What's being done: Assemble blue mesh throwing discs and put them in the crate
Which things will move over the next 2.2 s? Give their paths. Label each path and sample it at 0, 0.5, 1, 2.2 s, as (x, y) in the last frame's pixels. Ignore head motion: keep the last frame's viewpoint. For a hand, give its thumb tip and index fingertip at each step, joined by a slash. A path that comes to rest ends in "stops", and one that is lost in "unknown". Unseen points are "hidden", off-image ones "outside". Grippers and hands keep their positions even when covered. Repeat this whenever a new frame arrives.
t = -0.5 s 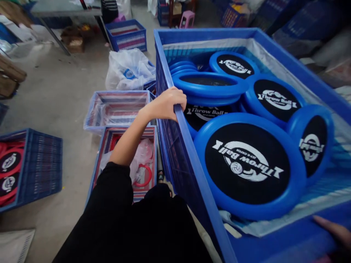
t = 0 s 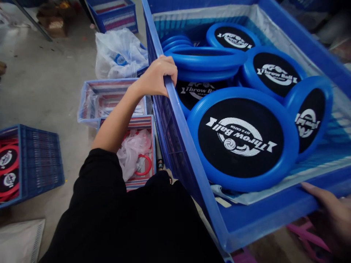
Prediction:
large blue plastic crate: (244, 110) (235, 116) (226, 122) (226, 122)
blue throwing disc with black mesh: (308, 119) (308, 119) (308, 119) (318, 116)
left hand: (179, 94)/(170, 89) (180, 122)/(190, 104) (227, 99)/(221, 85) (228, 81)/(220, 66)

